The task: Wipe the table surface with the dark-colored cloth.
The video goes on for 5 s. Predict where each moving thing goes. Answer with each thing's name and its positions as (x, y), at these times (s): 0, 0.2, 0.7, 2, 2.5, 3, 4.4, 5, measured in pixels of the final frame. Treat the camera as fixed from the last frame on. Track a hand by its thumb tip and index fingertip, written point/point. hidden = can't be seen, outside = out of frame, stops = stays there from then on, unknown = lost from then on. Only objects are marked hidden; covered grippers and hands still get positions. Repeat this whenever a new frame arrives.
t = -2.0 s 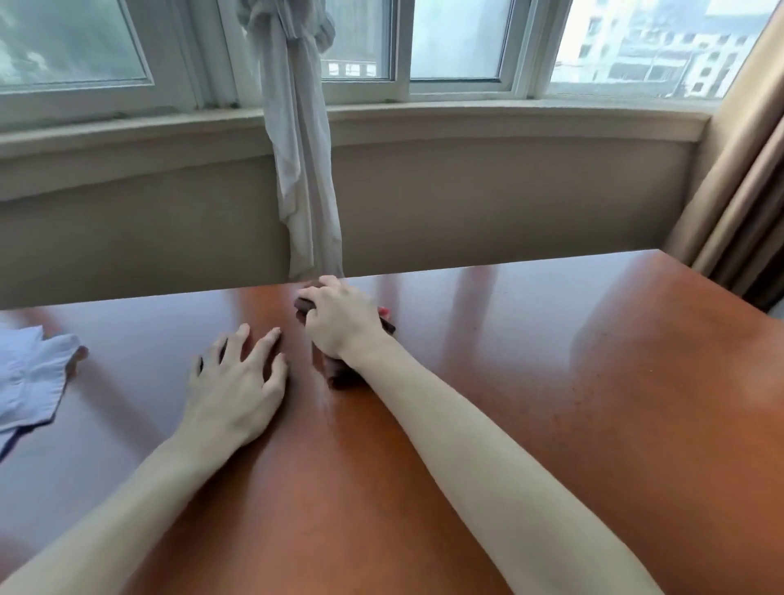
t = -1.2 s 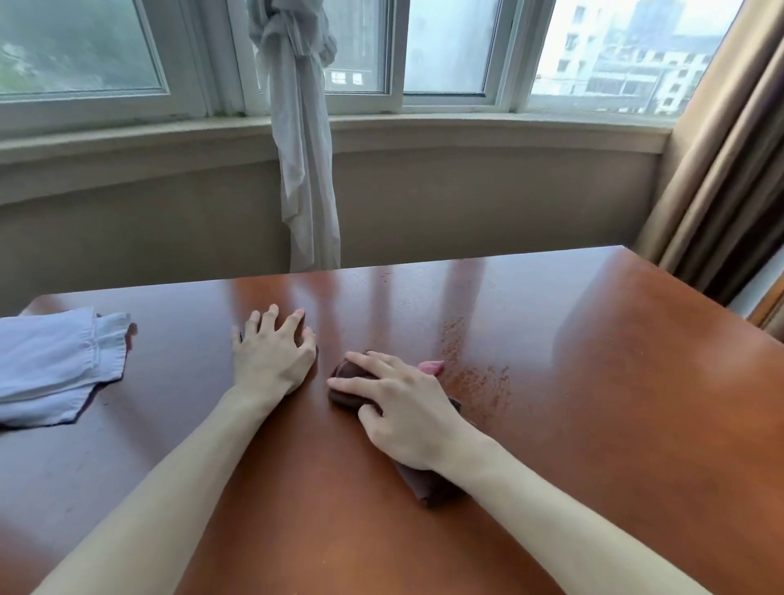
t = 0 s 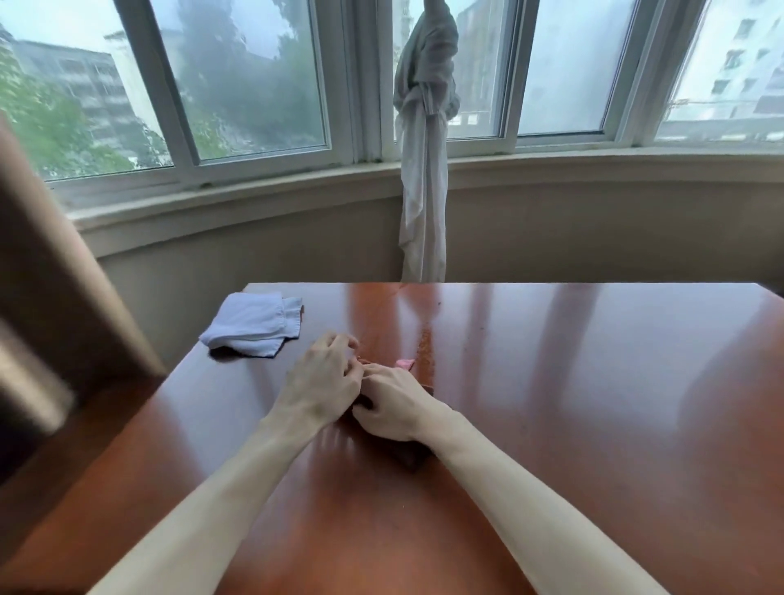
dark brown cloth: (394, 423) (380, 482) (423, 494) (104, 572) (420, 478) (691, 496) (781, 486) outside
left hand: (352, 359)/(356, 345) (325, 400)/(331, 388) (288, 485)/(284, 439) outside/(2, 496) (311, 477)/(315, 439) (545, 460)/(522, 414) (624, 414)/(601, 381) (756, 415)/(726, 375)
right hand: (367, 405)/(348, 396) (357, 471)/(309, 455) (381, 466)/(353, 436) (57, 564)/outside (398, 437)/(378, 397) (663, 458)/(646, 414) (758, 440)/(716, 405) outside

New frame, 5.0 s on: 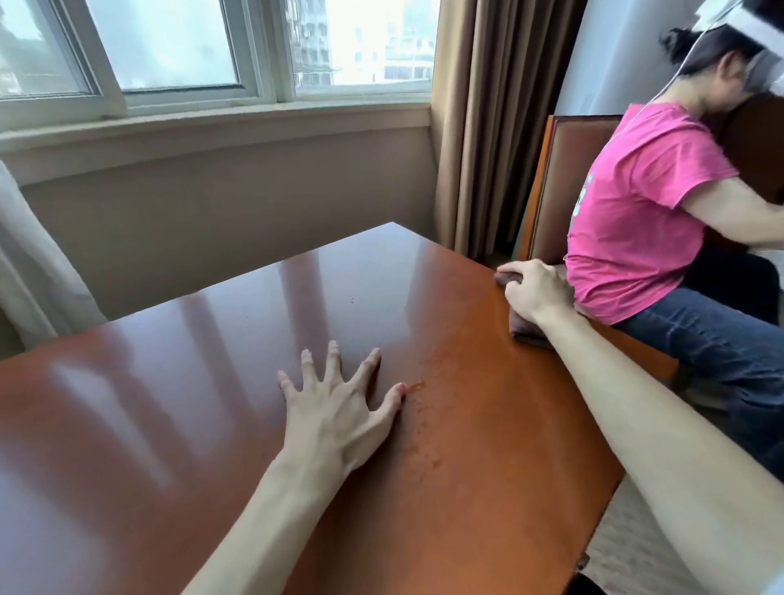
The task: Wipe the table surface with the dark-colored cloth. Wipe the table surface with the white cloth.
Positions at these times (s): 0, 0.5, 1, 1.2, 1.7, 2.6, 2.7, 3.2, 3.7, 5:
dark brown cloth: (527, 307) (494, 312) (596, 438) (442, 527) outside outside outside outside outside outside
left hand: (402, 384)/(376, 343) (400, 384)/(376, 342) (403, 387)/(376, 350) (360, 389)/(350, 345) outside outside outside outside outside unknown
right hand: (511, 286)/(495, 273) (477, 287)/(454, 280) (563, 409)/(529, 376) (382, 506)/(334, 471) outside outside outside outside outside outside

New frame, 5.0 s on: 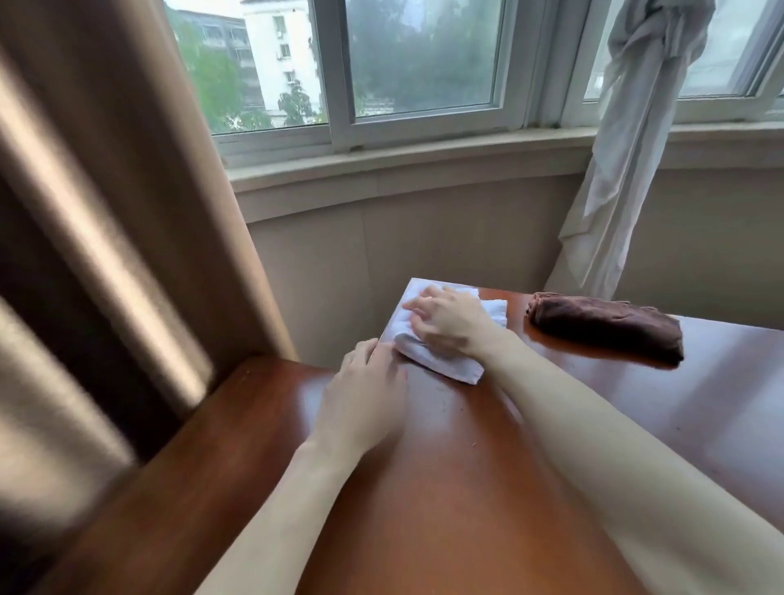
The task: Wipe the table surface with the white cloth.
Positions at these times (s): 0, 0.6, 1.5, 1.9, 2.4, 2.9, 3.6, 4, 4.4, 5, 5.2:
white cloth: (451, 334) (448, 345) (449, 302) (432, 356) (446, 304) (416, 366) outside outside outside (386, 521) (379, 584)
left hand: (402, 370)/(394, 346) (396, 367)/(373, 330) (399, 367)/(375, 334) (396, 377)/(372, 334) (400, 378)/(374, 333) (362, 381)/(361, 361) outside (163, 590)/(194, 569) (179, 566)/(206, 542) (254, 524)/(268, 492) (294, 487)/(304, 449)
right hand: (413, 315)/(407, 308) (408, 343)/(399, 312) (412, 292)/(417, 290) (390, 353)/(376, 325) (415, 291)/(409, 296) (368, 361)/(362, 335) outside outside/(228, 558) outside/(244, 564) (315, 528)/(309, 467) outside/(269, 543)

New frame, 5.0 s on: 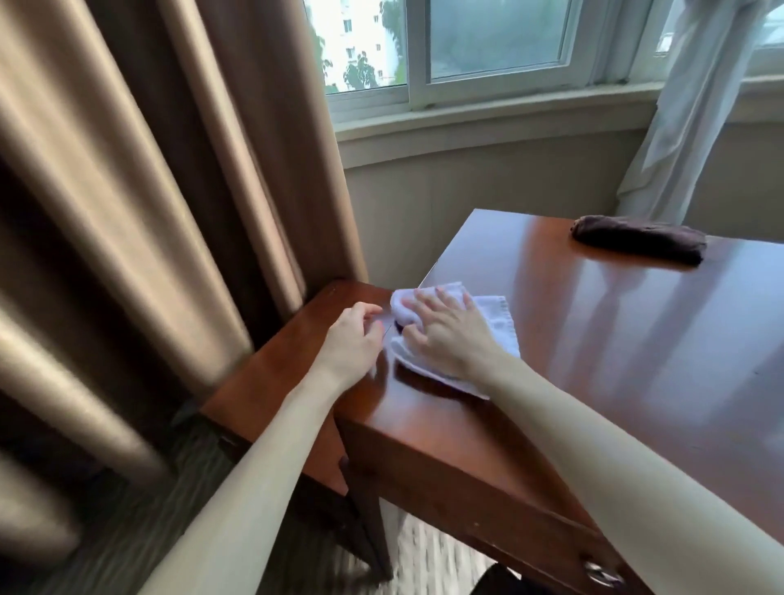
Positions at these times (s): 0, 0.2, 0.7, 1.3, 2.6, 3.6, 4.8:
white cloth: (454, 337) (451, 362) (491, 249) (499, 269) (479, 284) (440, 344) (465, 380)
left hand: (374, 322)/(379, 312) (399, 303)/(402, 289) (454, 284)/(440, 264) (449, 283)/(438, 266) (409, 291)/(412, 275) (357, 338)/(363, 330) (378, 344)/(384, 334)
right hand: (412, 324)/(405, 299) (402, 361)/(384, 330) (458, 234)/(455, 228) (462, 256)/(460, 241) (444, 275)/(436, 258) (396, 339)/(381, 316) (415, 374)/(402, 336)

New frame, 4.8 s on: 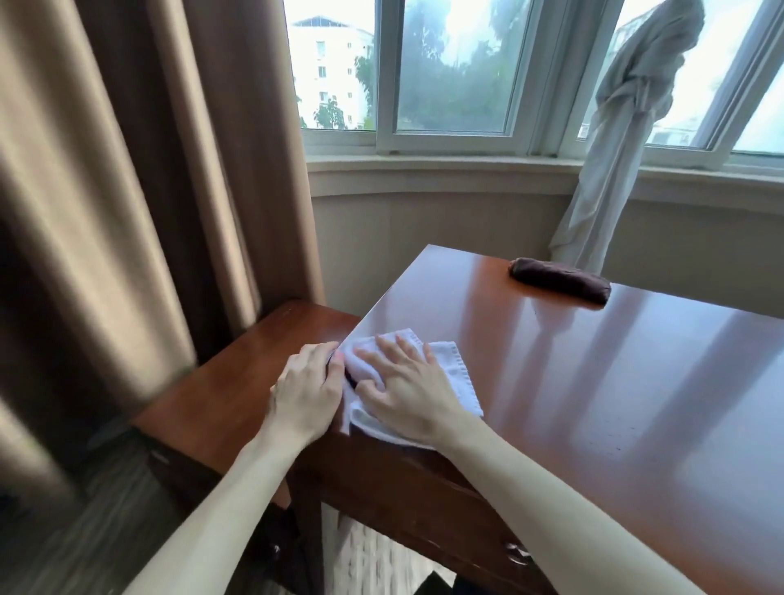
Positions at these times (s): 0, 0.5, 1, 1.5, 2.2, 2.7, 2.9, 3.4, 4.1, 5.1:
white cloth: (410, 388) (451, 337) (472, 271) (477, 324) (469, 269) (447, 316) (421, 358) (431, 299) (379, 372) (429, 382)
left hand: (334, 351)/(339, 345) (395, 319)/(391, 304) (428, 296)/(423, 278) (424, 293)/(416, 279) (425, 295)/(419, 278) (396, 282)/(392, 274) (380, 303)/(379, 296) (371, 330)/(363, 312) (309, 331)/(315, 321) (350, 443)/(340, 361)
right hand: (366, 380)/(356, 346) (415, 319)/(416, 300) (443, 258)/(451, 254) (442, 313)/(438, 290) (444, 255)/(444, 250) (413, 310)/(403, 287) (382, 355)/(362, 322) (400, 285)/(393, 278) (335, 369)/(326, 337) (391, 369)/(373, 348)

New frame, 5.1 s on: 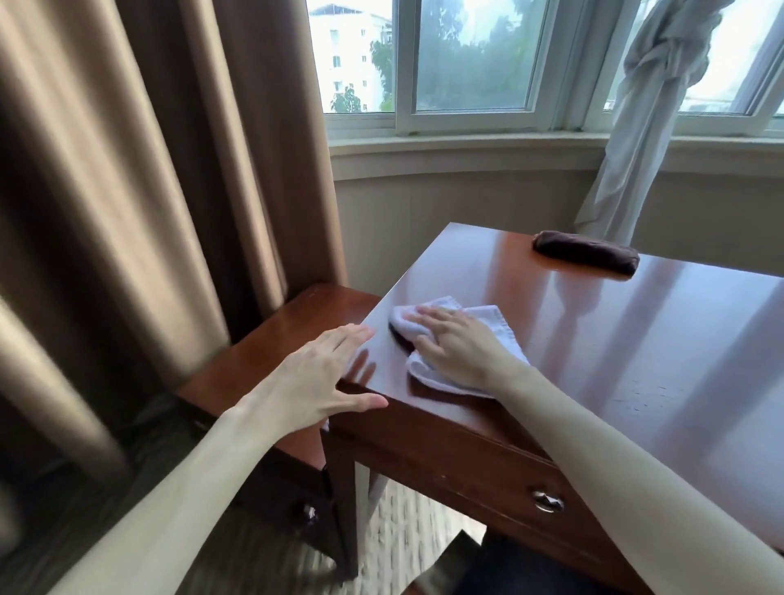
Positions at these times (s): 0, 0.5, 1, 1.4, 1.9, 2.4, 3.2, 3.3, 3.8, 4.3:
white cloth: (457, 347) (483, 360) (468, 363) (458, 372) (487, 377) (518, 298) (510, 318) (510, 320) (506, 250) (503, 312)
left hand: (385, 398)/(371, 326) (413, 415)/(400, 341) (414, 415)/(397, 349) (413, 415)/(395, 348) (412, 346)/(402, 327) (441, 284)/(438, 270) (447, 284)/(441, 267) stops
right hand: (420, 335)/(401, 316) (443, 341)/(453, 333) (410, 343)/(425, 343) (400, 347)/(418, 349) (429, 362)/(457, 347) (481, 272)/(498, 274) (464, 309)/(484, 306) (467, 313)/(485, 311) (476, 236)/(493, 240) (461, 302)/(469, 301)

